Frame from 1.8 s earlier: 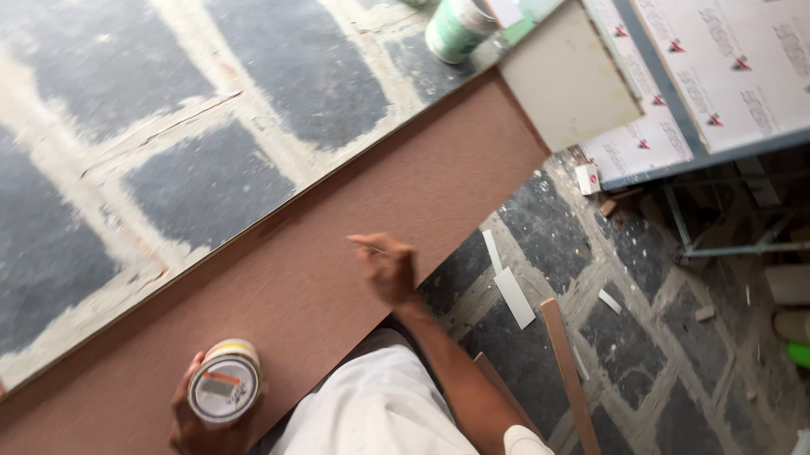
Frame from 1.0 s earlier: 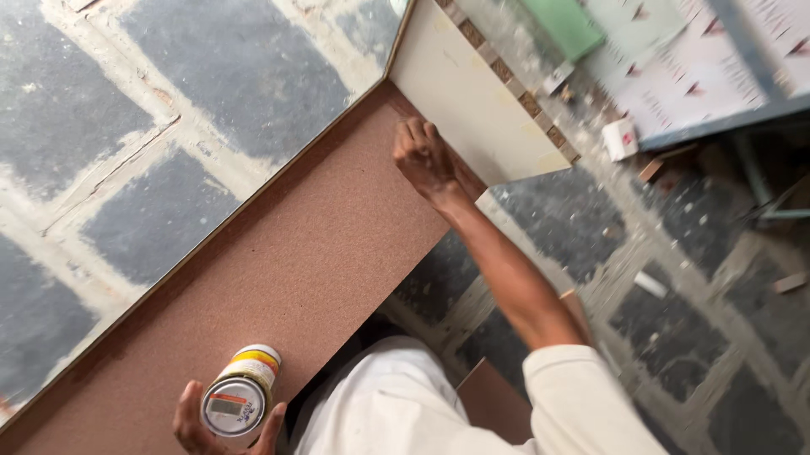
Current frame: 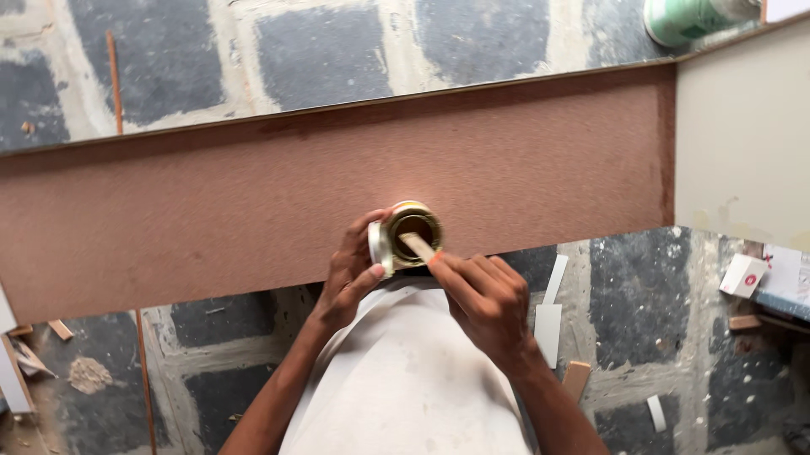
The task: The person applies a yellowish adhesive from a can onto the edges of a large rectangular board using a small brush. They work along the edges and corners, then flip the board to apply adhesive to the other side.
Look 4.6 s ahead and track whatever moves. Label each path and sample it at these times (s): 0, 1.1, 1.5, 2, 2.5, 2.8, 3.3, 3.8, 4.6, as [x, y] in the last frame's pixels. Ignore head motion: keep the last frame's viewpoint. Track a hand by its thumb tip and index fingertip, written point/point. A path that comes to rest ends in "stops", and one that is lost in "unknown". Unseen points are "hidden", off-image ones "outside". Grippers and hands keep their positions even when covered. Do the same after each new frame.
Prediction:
round metal can lid: [378, 248] [420, 235] [408, 231] stops
flat glue applicator strip: [420, 248] [552, 275] [245, 217] outside [1, 159] [18, 155] [43, 149] stops
left hand: [384, 270]/[381, 212] [441, 260]/[404, 207] [150, 286]/[106, 259] outside outside outside outside outside outside
right hand: [444, 268]/[437, 258] [551, 250]/[551, 234] [231, 192]/[218, 200] outside outside [17, 150]/[19, 141] [53, 146]/[54, 144] outside [43, 150]/[53, 142]

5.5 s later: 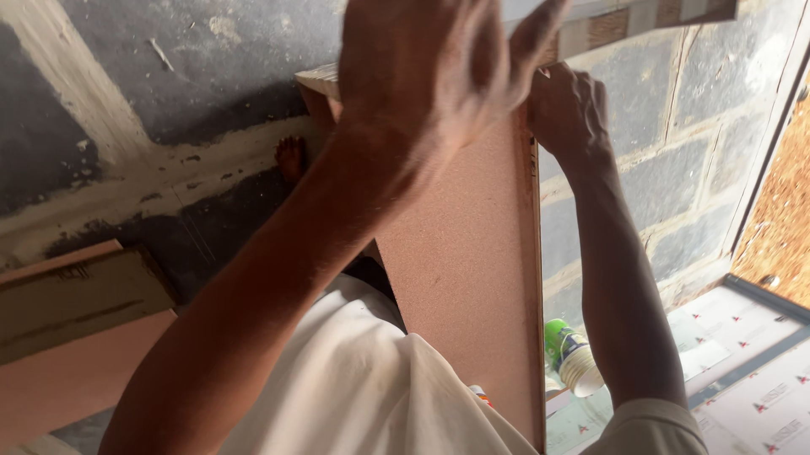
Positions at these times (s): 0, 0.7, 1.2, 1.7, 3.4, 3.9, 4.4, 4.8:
flat glue applicator strip: [543, 72] [530, 191] [531, 101] [531, 128] [521, 67] [531, 235] [537, 285] [531, 199]
left hand: [567, 12]/outside [531, 30]/outside [523, 39]/[476, 13] [519, 35]/[478, 26] unknown
right hand: [534, 77]/[533, 81] [536, 215]/[531, 199] [548, 122]/[544, 115] [553, 144]/[528, 139] [550, 93]/[524, 82] [555, 254]/[530, 245] [550, 302]/[541, 287] [549, 222]/[529, 207]

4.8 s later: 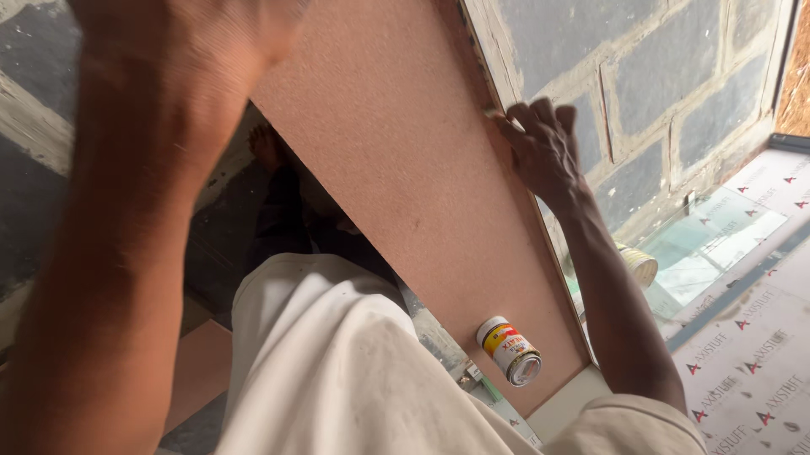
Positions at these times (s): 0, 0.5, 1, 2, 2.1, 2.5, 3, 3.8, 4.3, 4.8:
flat glue applicator strip: [494, 115] [547, 237] [591, 374] [557, 395] [554, 401] [497, 421] [629, 400] [537, 213] [535, 203] [539, 212]
left hand: [307, 53]/outside [358, 178]/[304, 105] [540, 408]/[567, 359] [551, 414]/[567, 376] [551, 415]/[569, 377] [553, 418]/[566, 369] [499, 316]/[509, 281] [260, 296]/[247, 270] [265, 279]/[252, 259] [252, 279]/[238, 261]
right hand: [520, 134]/[493, 124] [556, 264]/[546, 244] [592, 380]/[598, 373] [561, 410]/[564, 404] [564, 413]/[564, 407] [518, 417]/[515, 411] [594, 384]/[596, 372] [537, 233]/[531, 215] [536, 219]/[530, 198] [544, 231]/[535, 211]

